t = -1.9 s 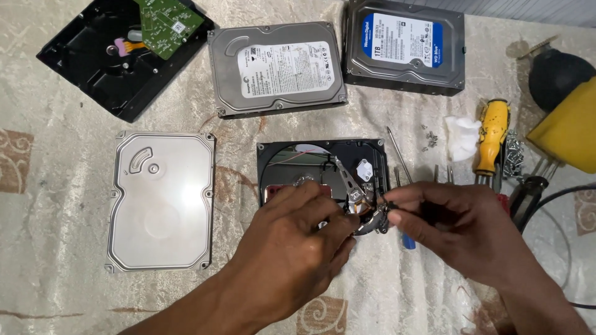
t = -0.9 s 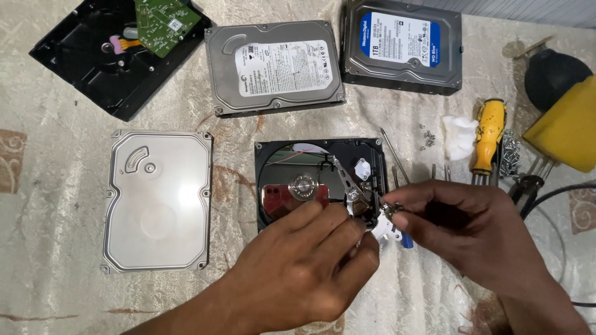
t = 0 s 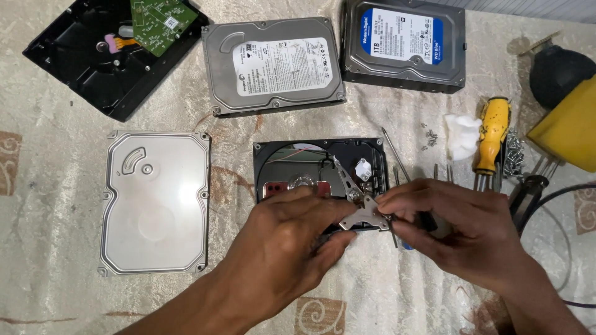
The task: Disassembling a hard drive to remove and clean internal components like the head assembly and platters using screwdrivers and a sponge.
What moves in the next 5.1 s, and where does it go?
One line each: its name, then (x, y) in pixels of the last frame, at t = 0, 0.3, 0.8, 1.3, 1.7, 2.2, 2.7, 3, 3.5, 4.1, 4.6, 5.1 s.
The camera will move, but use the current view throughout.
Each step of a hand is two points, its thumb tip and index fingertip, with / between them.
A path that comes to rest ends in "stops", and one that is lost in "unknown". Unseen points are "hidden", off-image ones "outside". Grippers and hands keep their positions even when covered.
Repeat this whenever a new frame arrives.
curved metal magnet bracket: (364, 216) (364, 217) (361, 237) (360, 251) (369, 219) (370, 219) (361, 231) (352, 237) (371, 227) (365, 222) (355, 221) (356, 219)
left hand: (355, 237)/(358, 208) (354, 235)/(356, 213) (319, 222)/(360, 202) (356, 225)/(373, 222) (344, 208)/(355, 183) (359, 233)/(359, 213) (341, 242)/(359, 218) (323, 240)/(349, 228) (340, 197)/(346, 167) (358, 241)/(368, 208) (339, 236)/(354, 204) (335, 231)/(354, 202)
right hand: (390, 223)/(384, 212) (388, 224)/(378, 213) (379, 246)/(370, 211) (378, 247)/(370, 241) (383, 230)/(380, 222) (383, 229)/(377, 237) (383, 239)/(375, 206) (387, 258)/(366, 229) (399, 242)/(397, 217) (385, 256)/(388, 236) (363, 244)/(372, 224) (368, 237)/(382, 212)

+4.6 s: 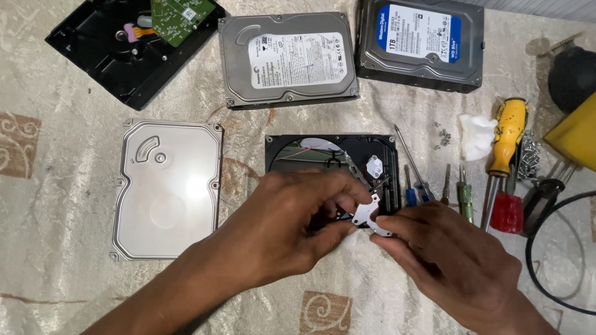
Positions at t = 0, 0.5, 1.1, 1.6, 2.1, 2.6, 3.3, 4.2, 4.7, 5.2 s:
curved metal magnet bracket: (368, 216) (369, 214) (371, 217) (372, 216) (374, 216) (380, 214) (386, 213) (403, 213) stops
left hand: (351, 231)/(367, 199) (348, 225)/(368, 197) (346, 220)/(355, 213) (338, 214)/(360, 185) (323, 207)/(348, 196) (341, 195)/(351, 195) (343, 193)/(349, 199) (349, 193)/(358, 200) (363, 200)/(365, 209) (365, 202)/(364, 207)
right hand: (375, 240)/(385, 220) (380, 234)/(396, 208) (403, 217)/(388, 212) (397, 211)/(383, 203) (386, 211)/(384, 205) (396, 201)/(389, 200) (401, 204)/(395, 193) (417, 215)/(408, 187) (432, 205)/(414, 194) (419, 206)/(407, 189)

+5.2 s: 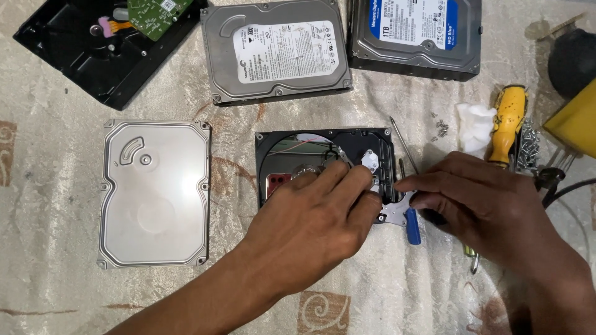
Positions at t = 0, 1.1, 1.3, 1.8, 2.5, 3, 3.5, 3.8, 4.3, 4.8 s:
curved metal magnet bracket: (398, 210) (393, 209) (389, 216) (377, 202) (366, 215) (348, 213) (344, 216) (341, 211) (349, 215) (347, 213)
left hand: (358, 199)/(357, 204) (337, 221)/(390, 170) (363, 240)/(383, 194) (336, 205)/(372, 165) (331, 229)/(364, 193) (318, 217)/(349, 195) (313, 216)/(351, 186) (306, 236)/(336, 172) (332, 223)/(343, 200) (328, 212)/(336, 199)
right hand: (414, 201)/(401, 184) (412, 215)/(414, 194) (410, 220)/(406, 201) (394, 203)/(396, 195) (382, 210)/(380, 202) (360, 217)/(361, 203) (358, 216)/(359, 205) (357, 215)/(357, 201) (359, 213)/(360, 198) (359, 209)/(358, 200)

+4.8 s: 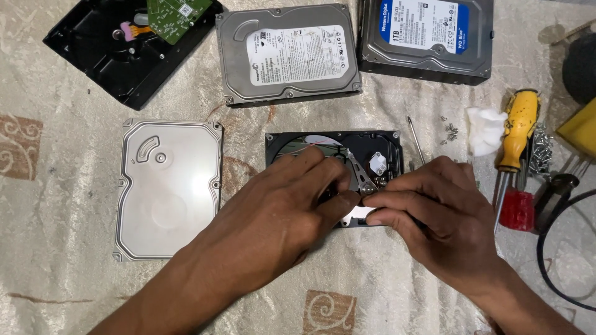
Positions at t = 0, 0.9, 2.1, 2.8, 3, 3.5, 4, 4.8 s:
curved metal magnet bracket: (357, 214) (359, 217) (361, 217) (373, 220) (374, 220) (407, 225) (404, 213) (405, 208)
left hand: (338, 213)/(346, 200) (356, 213)/(342, 201) (344, 210)/(348, 196) (353, 209)/(360, 199) (352, 209)/(360, 199) (373, 199)/(387, 195) (370, 201)/(391, 192) (359, 210)/(389, 196)
right hand: (368, 211)/(368, 202) (367, 217)/(370, 204) (379, 216)/(377, 205) (390, 221)/(383, 207) (391, 221)/(384, 208) (432, 231)/(426, 198) (422, 217)/(418, 193) (428, 199)/(415, 184)

